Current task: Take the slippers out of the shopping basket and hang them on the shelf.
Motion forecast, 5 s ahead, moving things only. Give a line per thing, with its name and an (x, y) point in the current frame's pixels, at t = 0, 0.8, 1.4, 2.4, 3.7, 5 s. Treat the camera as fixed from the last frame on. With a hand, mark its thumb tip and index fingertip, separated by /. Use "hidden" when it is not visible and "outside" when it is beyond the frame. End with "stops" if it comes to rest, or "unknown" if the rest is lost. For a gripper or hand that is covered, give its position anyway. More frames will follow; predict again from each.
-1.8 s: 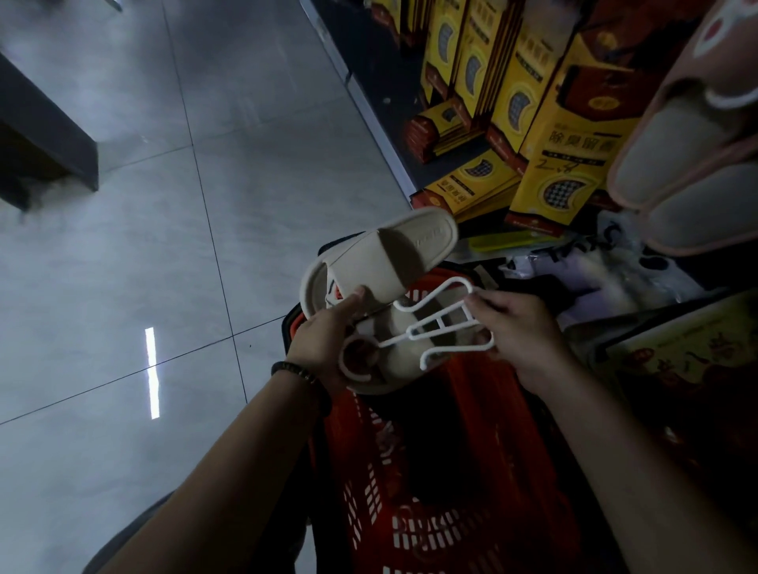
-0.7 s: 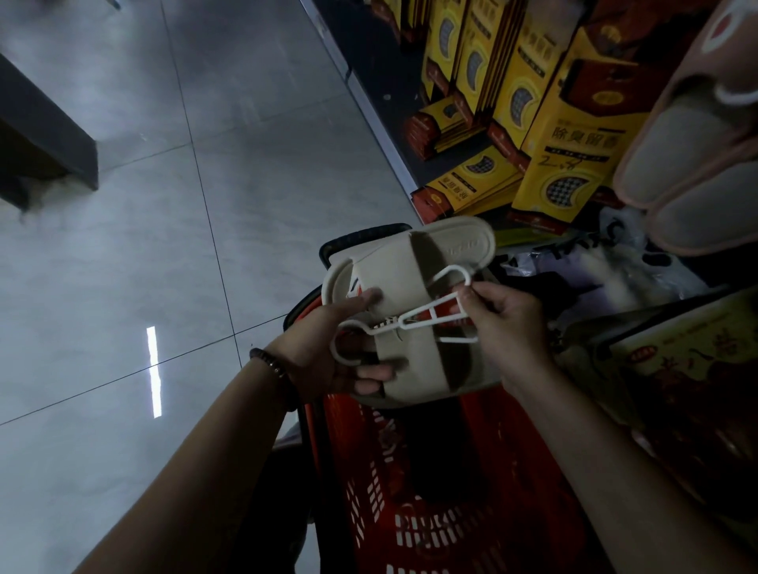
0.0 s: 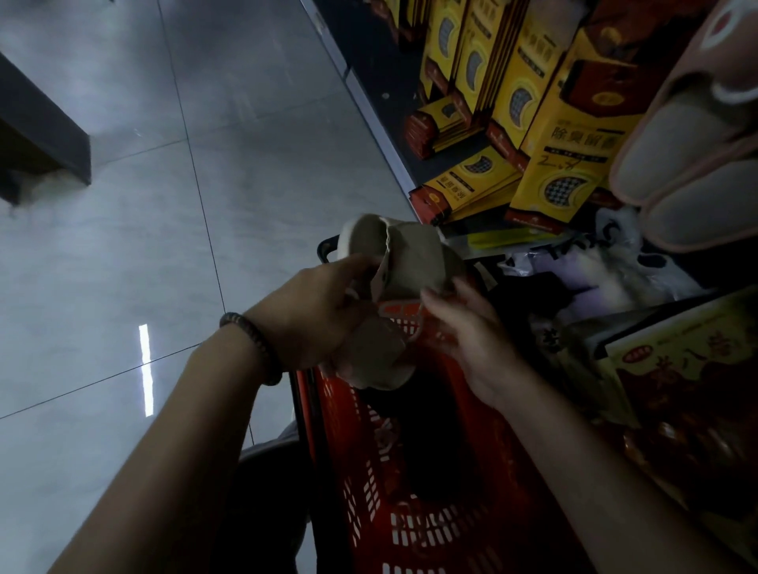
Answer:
pair of beige slippers: (397, 290) (376, 312) (552, 490) hidden outside hidden
white plastic slipper hanger: (397, 317) (375, 313) outside hidden hidden hidden
pair of black slippers: (424, 436) (424, 436) (424, 436) (424, 436) (424, 436) (398, 395)
left hand: (374, 297)/(392, 262) (355, 245)/(363, 245) outside unknown
right hand: (415, 292)/(425, 281) (416, 333)/(404, 334) outside unknown

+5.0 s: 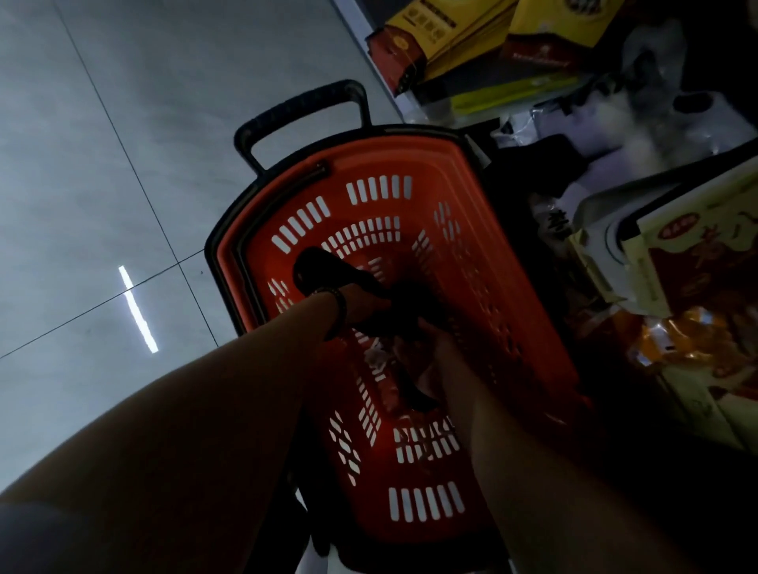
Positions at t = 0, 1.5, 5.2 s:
pair of black slippers: (379, 310) (415, 127) (278, 215)
left hand: (383, 306)/(376, 304) (355, 197)/(343, 189) (304, 166)/(294, 171)
right hand: (422, 323)/(401, 335) (436, 209)/(412, 233) unknown

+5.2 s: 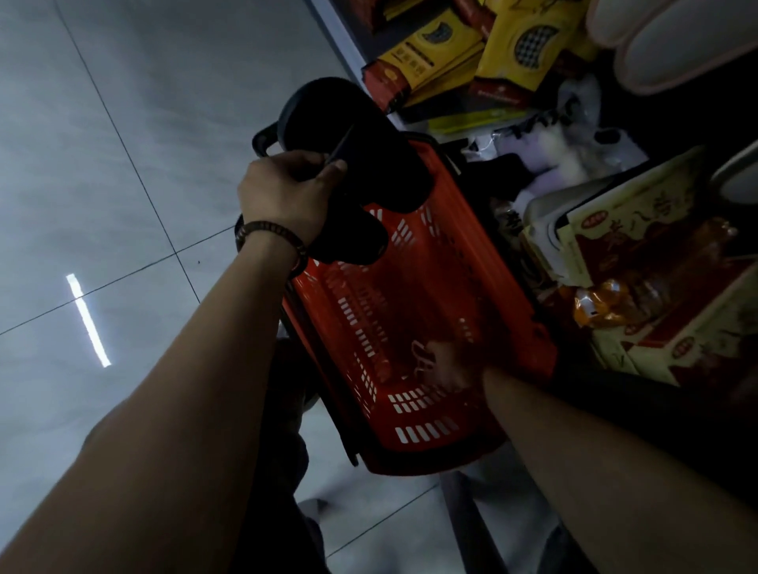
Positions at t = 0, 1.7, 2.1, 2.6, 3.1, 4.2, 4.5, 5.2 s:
pair of black slippers: (353, 172) (351, 167) (346, 175) (371, 181) (384, 169) (371, 210) stops
white plastic slipper hanger: hidden (381, 333) (389, 280) (412, 185) (421, 171) (387, 222) (387, 216) (375, 190)
left hand: (341, 155)/(327, 160) (338, 150)/(327, 154) (329, 151)/(317, 163) (338, 153)/(342, 165) (356, 144)/(370, 152) (376, 163)/(388, 183) (374, 149)/(379, 165) (360, 121)/(359, 158)

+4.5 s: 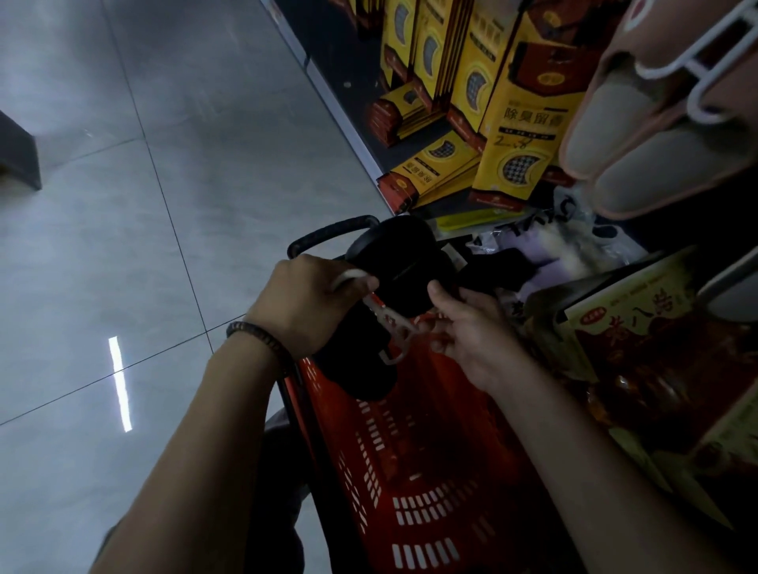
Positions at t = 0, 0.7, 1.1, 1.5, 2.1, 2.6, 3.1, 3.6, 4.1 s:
pair of black slippers: (379, 305) (376, 305) (381, 303) (412, 319) outside outside outside outside outside
white plastic slipper hanger: (388, 317) (377, 297) (378, 290) (417, 311) outside outside outside outside outside
left hand: (369, 273)/(376, 283) (358, 252)/(358, 278) (357, 239)/(355, 269) (463, 280)/(445, 287) unknown
right hand: (426, 283)/(419, 296) (368, 329)/(357, 331) (377, 340)/(389, 334) (516, 385)/(536, 371) unknown

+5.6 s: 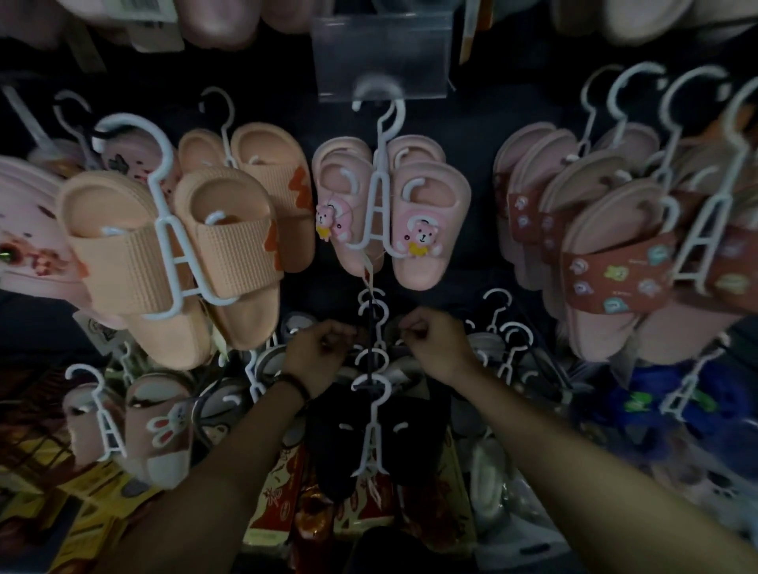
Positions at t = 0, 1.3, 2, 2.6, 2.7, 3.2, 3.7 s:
white plastic slipper hanger: (374, 359) (378, 336) stops
pair of black slippers: (374, 438) (374, 438) (380, 433) (388, 407) stops
white plastic slipper hanger: (373, 432) (373, 432) (379, 426) (386, 390) (386, 391) (382, 399) (381, 409)
grey bear slippers on hanger: (237, 396) (237, 396) (237, 396) (237, 396) (237, 396) (237, 396) (247, 414)
left hand: (346, 343)/(353, 339) (355, 331)/(364, 330) (367, 468)/(360, 424) (391, 449)/(377, 391) (391, 449)/(377, 391) (372, 463)/(367, 408) (262, 471)/(250, 422)
right hand: (407, 333)/(401, 332) (390, 337)/(388, 335) (394, 461)/(395, 414) (383, 450)/(394, 385) (384, 450)/(393, 386) (364, 461)/(383, 399) (251, 458)/(257, 415)

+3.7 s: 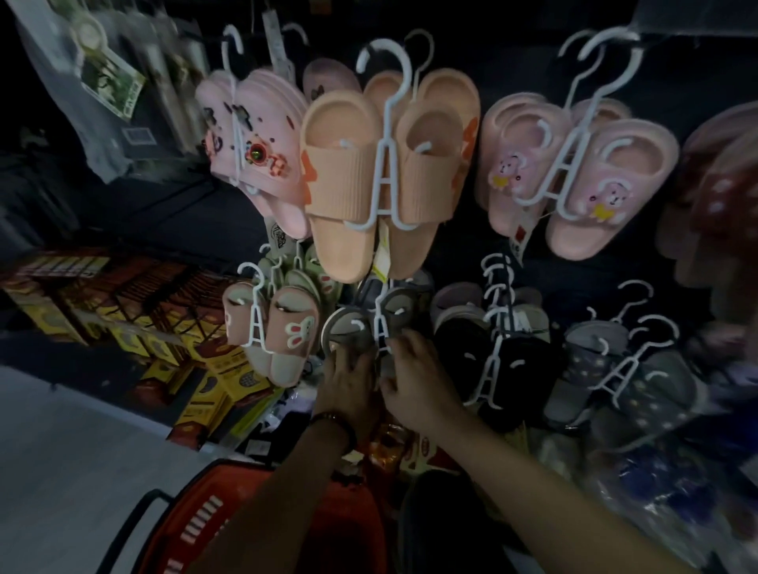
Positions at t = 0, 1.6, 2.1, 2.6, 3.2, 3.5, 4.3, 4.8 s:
grey bear slippers on hanger: (373, 337) (382, 319) (376, 315) (381, 319) (381, 315) (382, 317) (384, 311) (384, 311)
left hand: (380, 388)/(373, 346) (360, 297)/(348, 289) (360, 289)/(348, 273) (367, 320)/(356, 314) (378, 345)/(369, 298) (378, 359)/(370, 306) (317, 373)/(318, 347) (285, 326)/(290, 293)
right hand: (382, 372)/(389, 338) (378, 344)/(380, 298) (377, 334)/(381, 294) (369, 366)/(384, 312) (358, 361)/(388, 318) (361, 362)/(387, 323) (338, 372)/(341, 334) (295, 322)/(283, 283)

